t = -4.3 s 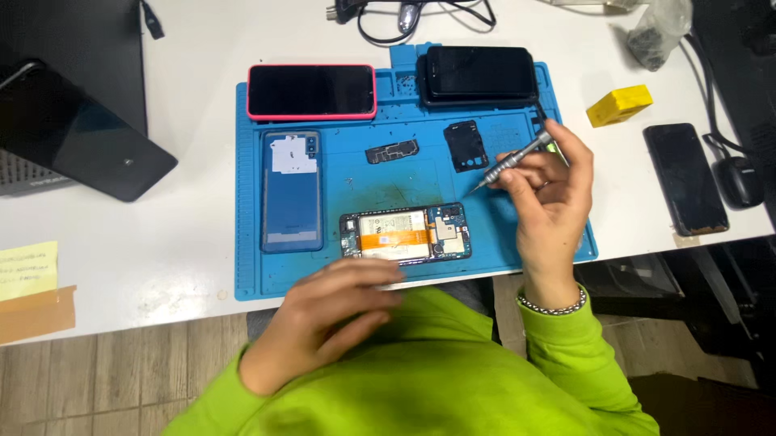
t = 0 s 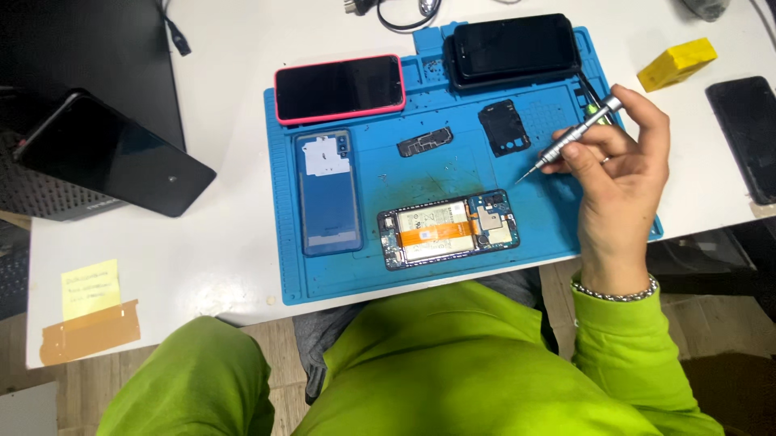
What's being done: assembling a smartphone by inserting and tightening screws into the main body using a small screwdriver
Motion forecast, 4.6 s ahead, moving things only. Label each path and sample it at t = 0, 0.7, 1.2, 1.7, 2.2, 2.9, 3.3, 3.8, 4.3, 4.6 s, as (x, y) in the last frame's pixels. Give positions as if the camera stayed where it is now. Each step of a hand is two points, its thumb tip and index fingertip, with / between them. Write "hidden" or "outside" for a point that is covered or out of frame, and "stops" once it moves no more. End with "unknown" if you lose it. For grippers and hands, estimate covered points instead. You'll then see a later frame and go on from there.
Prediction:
narrow black phone speaker cover: (424, 142) (424, 142) (412, 173) (399, 205) (386, 238) stops
right hand: (565, 144)/(618, 95) (567, 144)/(621, 95) (573, 150)/(625, 101) (573, 150)/(627, 100) (571, 148)/(631, 103) (571, 150)/(631, 104) (570, 150)/(630, 104) (569, 151)/(628, 104) (564, 147)/(622, 101) (563, 149)/(619, 102)

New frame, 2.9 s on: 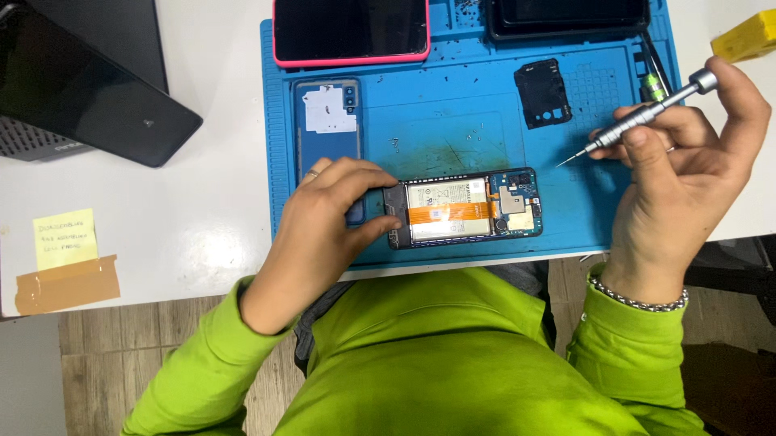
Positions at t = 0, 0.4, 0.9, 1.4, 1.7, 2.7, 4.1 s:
silver precision screwdriver: (638, 119) (635, 118) (634, 119) (632, 116) (628, 118) (402, 77) (431, 77)
left hand: (399, 223)/(393, 183) (406, 227)/(395, 182) (406, 248)/(391, 180) (409, 248)/(389, 184) (411, 247)/(404, 205) (407, 265)/(398, 250) (397, 275)/(391, 270)
right hand: (628, 122)/(717, 70) (627, 122)/(716, 71) (626, 124)/(714, 70) (622, 118)/(709, 65) (619, 121)/(704, 66) (397, 106)/(396, 20) (420, 93)/(437, 24)

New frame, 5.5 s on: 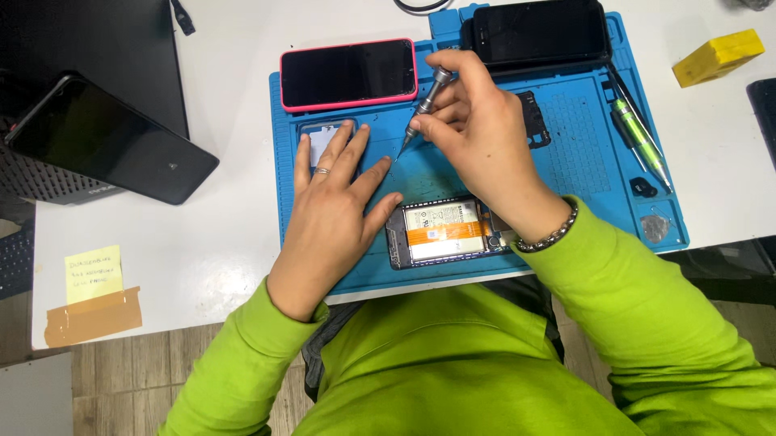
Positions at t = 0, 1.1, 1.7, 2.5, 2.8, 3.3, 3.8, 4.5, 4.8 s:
silver precision screwdriver: (423, 109) (431, 192) (430, 194) (430, 196) (423, 192) (389, 181) stops
left hand: (399, 197)/(389, 163) (405, 262)/(359, 177) (404, 257)/(365, 179) (404, 259)/(367, 181) (402, 259)/(367, 182) (402, 260)/(367, 185) (401, 261)/(367, 239) stops
right hand: (413, 123)/(428, 64) (429, 204)/(453, 172) (430, 206)/(454, 175) (428, 208)/(452, 176) (420, 205)/(438, 157) (393, 193)/(389, 127) (386, 189)/(382, 130) (378, 196)/(375, 136) (385, 196)/(377, 137)

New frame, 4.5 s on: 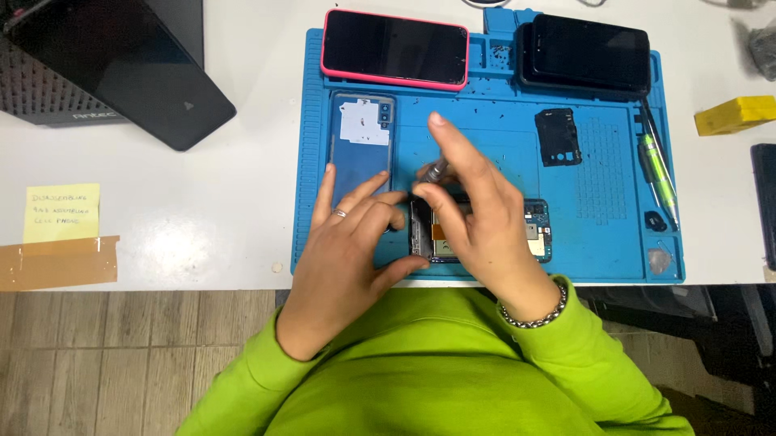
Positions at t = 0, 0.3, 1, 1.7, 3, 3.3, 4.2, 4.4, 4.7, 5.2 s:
silver precision screwdriver: (433, 172) (432, 174) (437, 171) (443, 174) (468, 78) (456, 78) (482, 176) (480, 181) (478, 183) (478, 187)
right hand: (419, 189)/(438, 126) (426, 190)/(439, 128) (427, 190)/(436, 122) (434, 193)/(452, 122) (450, 104)/(486, 26) (441, 100)/(472, 28) (463, 194)/(515, 148) (461, 200)/(512, 156) (459, 199)/(508, 158) (462, 204)/(508, 165)

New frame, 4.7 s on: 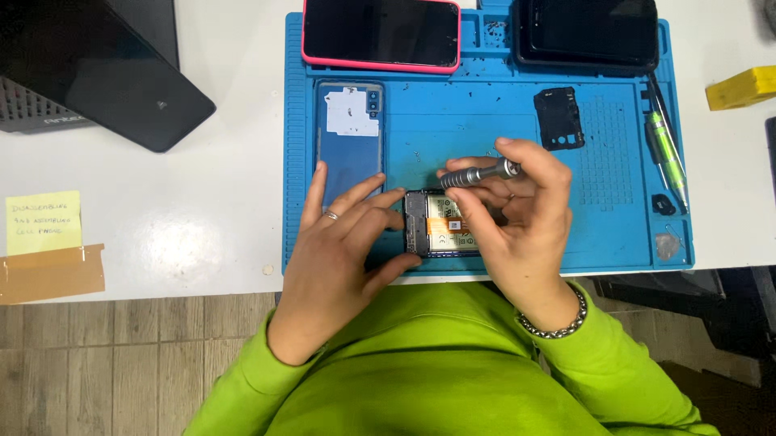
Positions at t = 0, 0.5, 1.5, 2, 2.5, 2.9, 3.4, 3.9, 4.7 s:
silver precision screwdriver: (470, 177) (472, 181) (443, 167) (435, 165) (439, 166) (434, 167) (451, 166) (440, 168) (480, 127)
right hand: (452, 194)/(502, 150) (455, 199)/(502, 157) (432, 185)/(455, 126) (416, 178)/(446, 121) (431, 179)/(448, 124) (428, 181)/(442, 122) (433, 177)/(467, 121) (421, 183)/(455, 123) (462, 147)/(505, 62)

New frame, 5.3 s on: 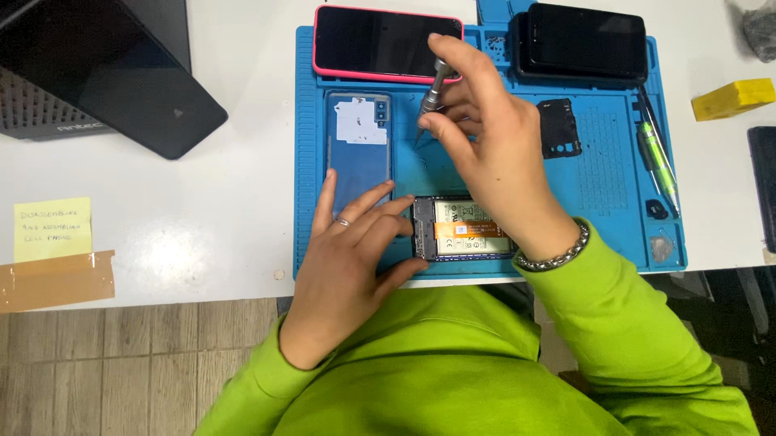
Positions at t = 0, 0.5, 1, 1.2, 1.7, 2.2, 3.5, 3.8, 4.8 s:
silver precision screwdriver: (430, 102) (481, 137) (475, 196) (474, 194) (476, 199) (479, 202) (437, 239) (436, 240) (482, 237)
left hand: (429, 260)/(409, 238) (428, 260)/(406, 237) (429, 259)/(398, 245) (429, 258)/(398, 245) (429, 259)/(398, 245) (430, 258)/(402, 243) (431, 257)/(393, 251) (429, 257)/(394, 251) (434, 258)/(423, 220)
right hand: (422, 118)/(436, 47) (459, 158)/(510, 100) (468, 208)/(515, 167) (464, 209)/(510, 169) (466, 213)/(509, 169) (470, 217)/(512, 172) (454, 273)/(462, 270) (454, 273)/(460, 269) (467, 247)/(522, 218)

